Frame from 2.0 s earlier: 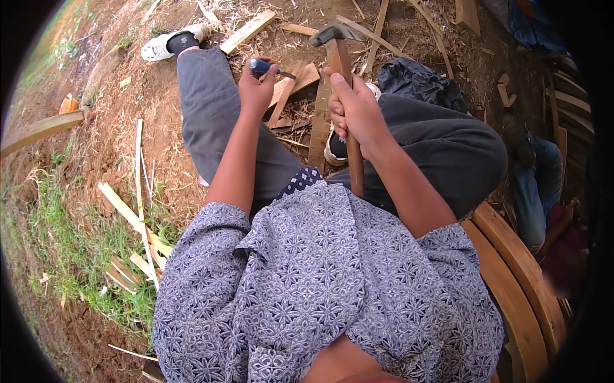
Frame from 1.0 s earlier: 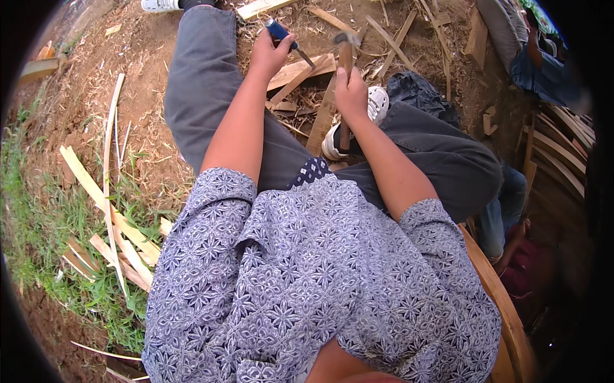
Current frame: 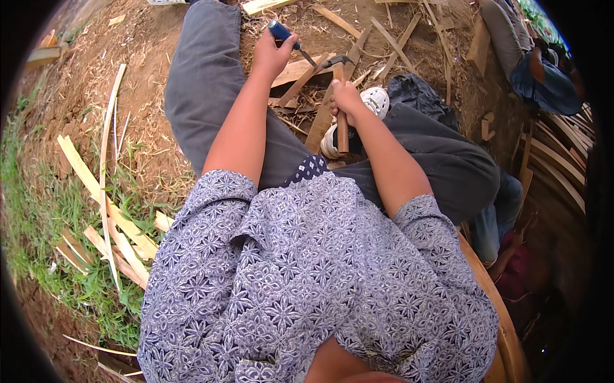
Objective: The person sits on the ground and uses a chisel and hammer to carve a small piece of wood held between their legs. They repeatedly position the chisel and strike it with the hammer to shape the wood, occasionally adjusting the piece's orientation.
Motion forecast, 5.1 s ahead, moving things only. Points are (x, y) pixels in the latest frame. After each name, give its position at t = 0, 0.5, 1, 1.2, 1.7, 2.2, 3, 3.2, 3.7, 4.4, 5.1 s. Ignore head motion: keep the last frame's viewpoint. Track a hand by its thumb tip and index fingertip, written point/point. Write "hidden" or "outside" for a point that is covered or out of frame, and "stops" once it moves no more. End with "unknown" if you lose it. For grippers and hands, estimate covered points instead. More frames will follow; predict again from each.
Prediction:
blue-handled chisel: (294, 43) (287, 43) (301, 50) (304, 51) (306, 52) (305, 51) (323, 46) (324, 43) (321, 47) (304, 47) (273, 47)
claw hammer with wooden handle: (341, 99) (340, 99) (339, 101) (338, 101) (338, 101) (338, 101) (350, 90) (388, 65) (422, 67) (385, 71) (338, 94)
left hand: (297, 37)/(285, 32) (286, 37)/(277, 30) (309, 48)/(301, 39) (311, 54)/(307, 44) (313, 58)/(309, 47) (314, 56)/(310, 46) (328, 54)/(328, 39) (330, 52)/(329, 34) (326, 55)/(326, 39) (308, 50)/(306, 39) (269, 37)/(262, 36)
right hand: (333, 82)/(335, 90) (330, 84)/(334, 88) (328, 85)/(333, 92) (327, 85)/(332, 91) (326, 85)/(331, 90) (327, 85)/(332, 90) (342, 68)/(341, 76) (386, 41)/(378, 42) (401, 55)/(389, 49) (375, 61)/(367, 58) (325, 82)/(330, 82)

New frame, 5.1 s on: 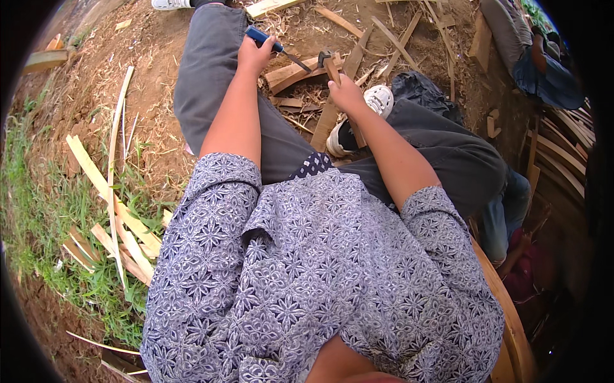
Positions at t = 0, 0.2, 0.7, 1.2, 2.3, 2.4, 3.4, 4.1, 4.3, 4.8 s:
blue-handled chisel: (277, 48) (280, 46) (297, 46) (284, 57) (287, 53) (287, 53) (288, 52) (294, 57) (295, 58) (290, 60)
claw hammer with wooden handle: (342, 94) (340, 95) (351, 95) (336, 92) (341, 93) (341, 93) (340, 93) (356, 69) (391, 67) (347, 96)
left hand: (273, 38)/(266, 38) (278, 36)/(268, 34) (301, 43)/(296, 36) (293, 61)/(288, 54) (293, 53)/(290, 43) (293, 53)/(290, 43) (294, 53)/(290, 43) (300, 62)/(299, 48) stops
right hand: (329, 81)/(334, 82) (328, 83)/(333, 82) (343, 79)/(349, 82) (325, 80)/(328, 77) (331, 81)/(335, 79) (331, 81)/(335, 79) (330, 81)/(334, 78) (345, 54)/(341, 55) (374, 67)/(364, 59) (338, 86)/(339, 69)

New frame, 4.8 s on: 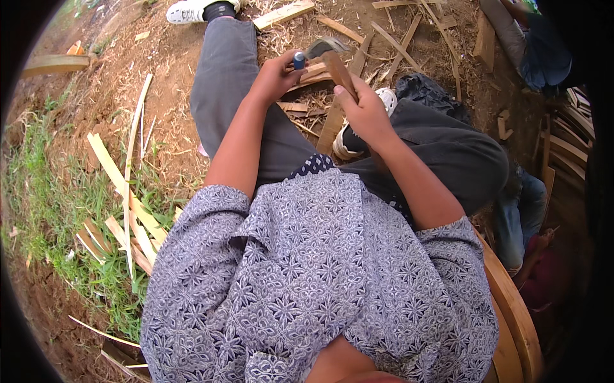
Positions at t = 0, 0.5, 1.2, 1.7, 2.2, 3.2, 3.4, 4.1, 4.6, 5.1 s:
blue-handled chisel: (298, 65) (270, 55) (284, 57) (284, 57) (285, 58) (280, 55) (297, 60) (277, 70) (277, 71) (277, 77)
claw hammer with wooden handle: (350, 96) (352, 104) (355, 105) (354, 105) (359, 61) (351, 89) (348, 87) (347, 94) (347, 94) (323, 96)
left hand: (306, 71)/(305, 56) (270, 43)/(255, 44) (289, 59)/(289, 48) (290, 60)/(289, 49) (292, 63)/(296, 51) (289, 55)/(287, 43) (305, 63)/(299, 50) (287, 73)/(285, 63) (287, 75)/(285, 66) (287, 79)/(287, 70)
right hand: (340, 86)/(342, 71) (341, 91)/(340, 87) (340, 93)/(339, 88) (338, 94)/(338, 87) (342, 71)/(340, 55) (337, 73)/(334, 75) (334, 71)/(330, 75) (333, 77)/(329, 80) (332, 77)/(329, 78) (311, 95)/(315, 74)

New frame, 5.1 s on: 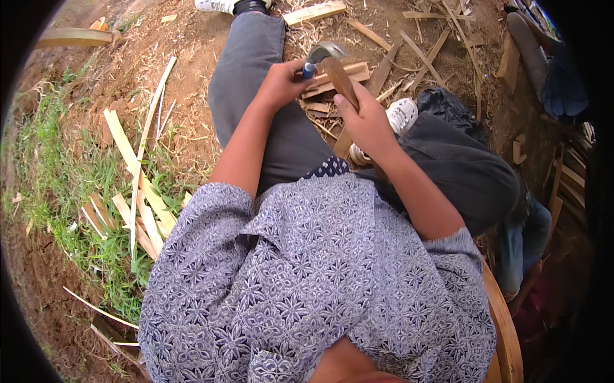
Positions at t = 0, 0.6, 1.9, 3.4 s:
blue-handled chisel: (303, 75) (304, 76) (309, 70) (347, 103)
claw hammer with wooden handle: (349, 100) (347, 98) (369, 105) (378, 105)
left hand: (313, 78)/(313, 69) (311, 81)/(311, 74) (318, 70)/(318, 60) (334, 110)/(332, 101)
right hand: (338, 97)/(343, 77) (336, 93)/(336, 80) (352, 86)/(351, 89) (370, 85)/(370, 92)

